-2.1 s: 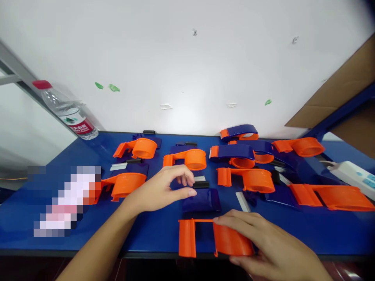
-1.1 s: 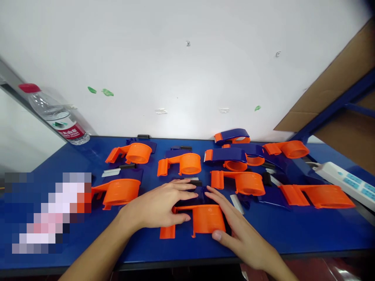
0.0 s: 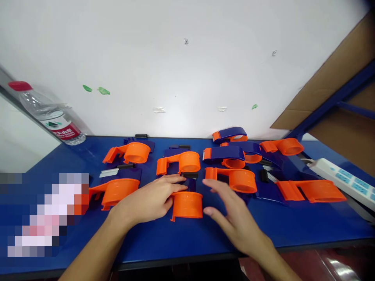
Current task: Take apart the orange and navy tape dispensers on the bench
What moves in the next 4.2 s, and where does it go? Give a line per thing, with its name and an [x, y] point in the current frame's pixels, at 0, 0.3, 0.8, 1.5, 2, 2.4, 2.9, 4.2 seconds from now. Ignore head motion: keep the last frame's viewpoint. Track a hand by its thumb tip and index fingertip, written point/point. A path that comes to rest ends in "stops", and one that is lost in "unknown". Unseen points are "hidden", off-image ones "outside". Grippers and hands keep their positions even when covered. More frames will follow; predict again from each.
orange dispenser frame: [232, 179] [230, 176] [243, 178] [248, 177] stops
serrated metal blade: [236, 200] [236, 200] [236, 200] [239, 195] [247, 197] [247, 197] [247, 197] hidden
orange dispenser frame: [229, 158] [229, 158] [229, 158] [229, 158] [229, 158] [228, 158] [232, 148] [207, 195]
navy dispenser cover: [227, 152] [227, 152] [227, 152] [227, 152] [227, 152] [224, 152] [229, 142] [210, 182]
left hand: [170, 197]/[190, 188] [169, 199]/[190, 189] [170, 199]/[189, 189] [169, 198]/[189, 189] [166, 199]/[188, 188] [165, 199]/[189, 189] [171, 189]/[188, 184] [202, 207]/[197, 174]
right hand: [207, 206]/[203, 182] [237, 187]/[228, 177] [259, 186]/[244, 181] [247, 205]/[238, 197] [244, 165]/[238, 153] [227, 160]/[219, 147] [229, 151]/[222, 135] [216, 203]/[202, 191]

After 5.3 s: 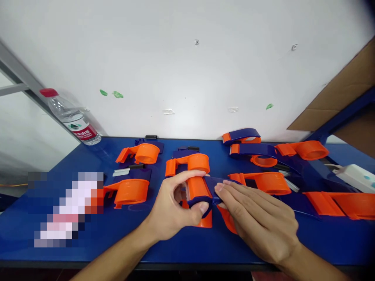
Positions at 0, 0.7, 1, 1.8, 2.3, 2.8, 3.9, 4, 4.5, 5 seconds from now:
orange dispenser frame: [216, 201] [216, 201] [217, 203] [223, 210] [224, 187] [227, 193] [235, 229] [235, 226] [229, 225] [231, 225]
navy dispenser cover: [218, 187] [216, 187] [218, 189] [241, 201] hidden hidden hidden hidden hidden hidden
small navy side cap: [199, 202] [200, 201] [201, 207] [201, 217] [179, 186] [188, 192] [200, 196] [204, 189] stops
serrated metal blade: hidden hidden hidden [188, 197] [183, 187] [179, 177] [203, 182] [211, 174] stops
left hand: [210, 204]/[208, 176] [211, 202]/[207, 177] [215, 213]/[209, 180] [209, 231]/[214, 180] [186, 186]/[191, 157] [193, 191]/[195, 160] [205, 202]/[203, 176] [209, 204]/[204, 176] [204, 195]/[212, 184] [206, 198]/[208, 186]
right hand: [232, 203]/[216, 192] [230, 200]/[217, 190] [234, 195]/[218, 189] [237, 212]/[224, 186] [254, 206]/[247, 179] [242, 232]/[236, 213] [225, 200]/[214, 178] [228, 197]/[221, 176] [222, 197]/[217, 175] [222, 196]/[218, 175]

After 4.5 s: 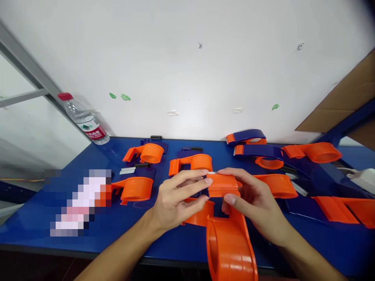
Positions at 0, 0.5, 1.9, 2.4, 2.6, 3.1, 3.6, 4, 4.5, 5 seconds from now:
orange dispenser frame: [230, 223] [231, 224] [238, 223] [325, 230] [330, 231] [325, 231] [315, 231] [300, 228] [314, 215] [325, 219]
small navy side cap: [204, 187] [204, 188] [206, 187] [210, 195] [220, 198] hidden hidden hidden hidden hidden
black roller: hidden hidden hidden [270, 180] [267, 178] [256, 182] [246, 187] [239, 183] [239, 187] [250, 201]
serrated metal blade: [213, 173] [212, 174] [212, 173] [231, 172] [239, 172] [260, 171] [250, 176] [258, 169] [266, 161] [272, 164]
left hand: [205, 194]/[213, 183] [207, 197]/[209, 185] [208, 197]/[210, 184] [218, 206]/[215, 193] [226, 210]/[226, 199] [224, 191]/[226, 194] [229, 197]/[228, 192] [254, 199]/[247, 177] [238, 198]/[241, 188] [246, 203]/[253, 205]
right hand: [222, 196]/[218, 175] [223, 195]/[219, 175] [227, 192]/[220, 173] [309, 183]/[275, 160] [308, 184]/[275, 161] [299, 187]/[269, 165] [284, 192]/[256, 170] [274, 190]/[253, 170] [294, 177]/[275, 157] [304, 178]/[279, 157]

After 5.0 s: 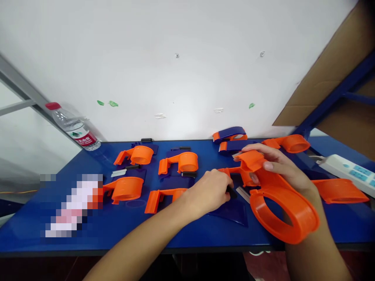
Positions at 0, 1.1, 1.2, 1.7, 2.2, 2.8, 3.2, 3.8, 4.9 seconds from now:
orange dispenser frame: [274, 195] [264, 197] [267, 190] [235, 196] [235, 194] [248, 188] [272, 173] [266, 173] [261, 166]
serrated metal blade: [238, 155] [235, 157] [239, 152] [212, 159] [209, 161] [208, 168] [213, 179] stops
left hand: [225, 192]/[232, 194] [218, 189]/[223, 192] [216, 183]/[221, 182] [205, 164]/[210, 167] [202, 165]/[204, 174] [202, 167]/[201, 177] [206, 175]/[206, 183] [206, 174]/[208, 181] [208, 170]/[210, 176]
right hand: [260, 164]/[244, 149] [255, 170]/[237, 149] [257, 164]/[240, 143] [222, 176]/[218, 158] [220, 177]/[217, 161] [235, 164]/[232, 153] [266, 144]/[257, 143] [259, 149]/[248, 143] [259, 142]/[251, 138]

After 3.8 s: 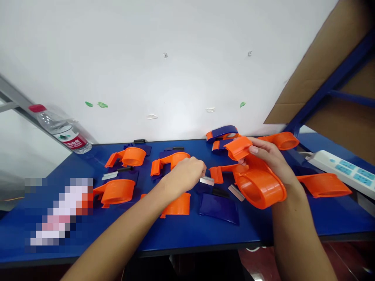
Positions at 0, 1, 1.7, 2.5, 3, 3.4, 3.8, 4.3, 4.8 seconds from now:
orange dispenser frame: [254, 172] [250, 165] [260, 232] [239, 235] [231, 222] [228, 215] stops
orange dispenser frame: [218, 146] [218, 146] [218, 146] [218, 146] [218, 146] [218, 146] [218, 146] [233, 151] [236, 144]
navy dispenser cover: [224, 144] [224, 144] [224, 144] [224, 144] [224, 144] [224, 144] [224, 144] [230, 145] [236, 137]
left hand: [198, 174]/[200, 181] [200, 170]/[203, 176] [240, 252]/[241, 206] [207, 249]/[212, 223] [200, 238]/[210, 222] [196, 238]/[212, 225] [196, 240]/[213, 227] [197, 242]/[213, 228] [184, 248]/[195, 245]
right hand: [246, 148]/[237, 142] [247, 141]/[240, 137] [238, 211]/[226, 194] [265, 259]/[252, 222] [254, 238]/[245, 207] [249, 229]/[240, 200] [262, 182]/[257, 166] [236, 152]/[230, 139] [243, 145]/[237, 130]

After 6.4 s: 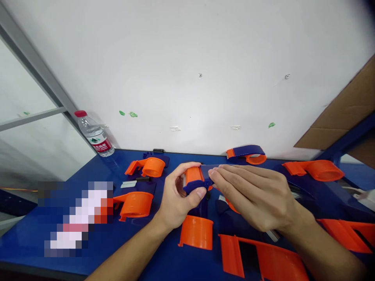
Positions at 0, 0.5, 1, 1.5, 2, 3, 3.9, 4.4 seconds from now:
orange dispenser frame: [217, 190] [218, 189] [218, 190] [220, 190] [220, 191] [231, 205] [238, 198] [248, 208]
navy dispenser cover: [209, 173] [208, 173] [207, 173] [207, 172] [207, 171] [216, 178] [245, 153] [246, 169]
left hand: [209, 188]/[202, 167] [207, 186]/[201, 166] [207, 185]/[202, 166] [206, 181]/[202, 167] [206, 180]/[201, 167] [217, 190]/[212, 175] [210, 205]/[210, 168] [217, 220]/[220, 179]
right hand: [225, 186]/[211, 179] [220, 181]/[212, 177] [218, 180]/[212, 175] [219, 175]/[211, 174] [222, 173]/[211, 173] [234, 184]/[219, 178] [250, 157]/[236, 155] [244, 173]/[241, 166]

